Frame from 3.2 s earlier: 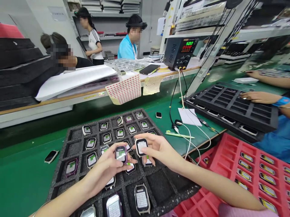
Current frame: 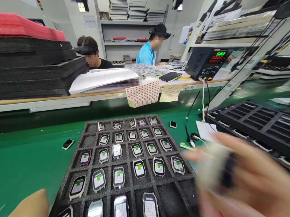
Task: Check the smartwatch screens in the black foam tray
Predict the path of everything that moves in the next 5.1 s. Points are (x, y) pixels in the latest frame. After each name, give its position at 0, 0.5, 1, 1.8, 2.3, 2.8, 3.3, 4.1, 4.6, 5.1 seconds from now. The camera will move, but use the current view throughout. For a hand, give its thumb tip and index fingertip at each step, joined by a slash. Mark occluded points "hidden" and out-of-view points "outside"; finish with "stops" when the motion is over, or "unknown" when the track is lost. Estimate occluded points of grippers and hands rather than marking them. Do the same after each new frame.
purple smartwatch: hidden (125, 143) (131, 150) (127, 149) (127, 149) (132, 155) (180, 216) hidden hidden (167, 197)
silver smartwatch: hidden (149, 145) (152, 149) (152, 152) (149, 152) (168, 172) (192, 195) (188, 191) stops
purple smartwatch: (121, 208) (121, 208) (121, 208) (121, 208) (121, 208) (121, 208) (121, 209) (123, 212) (124, 210) (113, 134)
silver smartwatch: (150, 206) (150, 206) (150, 206) (150, 206) (150, 206) (150, 206) (149, 206) (148, 207) (146, 204) (141, 162)

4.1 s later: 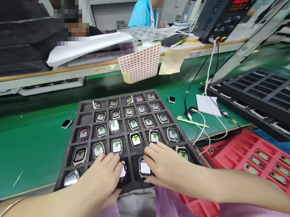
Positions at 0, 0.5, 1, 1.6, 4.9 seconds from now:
purple smartwatch: (122, 171) (123, 170) (102, 104) (114, 117) hidden
silver smartwatch: (145, 167) (142, 165) (133, 129) (133, 116) (132, 107)
left hand: (116, 178)/(120, 170) (124, 175)/(122, 163) (104, 107)/(110, 100) (119, 129)/(122, 112) unknown
right hand: (145, 178)/(149, 162) (146, 174)/(147, 163) (144, 139)/(130, 124) (135, 120)/(131, 110) (134, 114)/(131, 98)

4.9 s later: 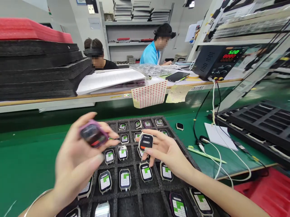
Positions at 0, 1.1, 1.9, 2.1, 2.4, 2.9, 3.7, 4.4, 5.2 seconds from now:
purple smartwatch: hidden (125, 149) (124, 149) (123, 148) (122, 148) (123, 154) (125, 210) stops
silver smartwatch: (146, 142) (149, 149) (148, 153) (147, 155) (143, 154) (145, 159) hidden hidden (151, 207)
silver smartwatch: (102, 211) (102, 211) (102, 211) (102, 211) (102, 211) (102, 211) (102, 211) (106, 210) (139, 152)
silver smartwatch: (73, 213) (73, 213) (73, 213) (73, 213) (73, 213) (73, 213) outside outside (113, 146)
right hand: (146, 148)/(142, 130) (146, 148)/(143, 140) (147, 149)/(142, 142) (147, 152)/(141, 143) (144, 164)/(138, 141) (145, 172)/(138, 145) outside/(112, 209) outside/(96, 197) (137, 150)/(132, 139)

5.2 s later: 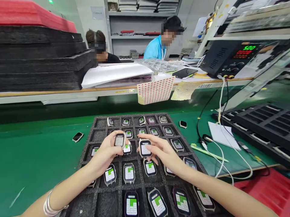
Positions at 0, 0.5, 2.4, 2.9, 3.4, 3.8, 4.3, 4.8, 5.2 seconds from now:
silver smartwatch: (145, 148) (149, 150) hidden hidden (147, 140) (151, 144) (148, 144) (149, 147) (147, 148)
silver smartwatch: (120, 141) (124, 142) hidden hidden (107, 140) (133, 144) (129, 144) (128, 144) (126, 145)
left hand: (124, 152)/(126, 133) (127, 139)/(130, 134) unknown
right hand: (144, 146)/(138, 135) (150, 143)/(141, 139) unknown

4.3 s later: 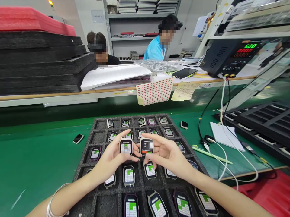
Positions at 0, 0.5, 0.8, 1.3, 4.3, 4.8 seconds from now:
white charging cable with black puck: (226, 156) (226, 156) (226, 156) (226, 156) (226, 156) (230, 178)
left hand: (133, 150)/(132, 129) (134, 151)/(133, 130) (131, 144)/(132, 132) (133, 151)/(125, 127) unknown
right hand: (147, 154)/(141, 134) (149, 146)/(141, 137) (148, 155)/(140, 139) (144, 162)/(139, 137) (140, 142)/(135, 137) (226, 151)/(228, 151)

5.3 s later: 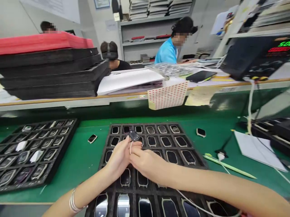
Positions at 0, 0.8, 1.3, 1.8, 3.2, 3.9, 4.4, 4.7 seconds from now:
white charging cable with black puck: (181, 194) (129, 158) (134, 164) (131, 163) (133, 174) (131, 175) stops
silver smartwatch: (115, 130) (115, 130) (122, 139) (121, 139) (121, 148) (121, 150) (121, 149) (120, 133)
left hand: (131, 136)/(135, 140) (118, 140)/(119, 138) (126, 145)/(126, 137) (124, 138)/(125, 138) (123, 146)/(125, 149) (122, 147)/(124, 152) (123, 147)/(123, 153) (121, 145)/(124, 148)
right hand: (132, 160)/(131, 161) (115, 132)/(113, 129) (122, 144)/(117, 136) (122, 143)/(118, 136) (123, 148)/(119, 132) (120, 153)/(116, 144) (120, 154)/(117, 145) (116, 138)/(116, 131)

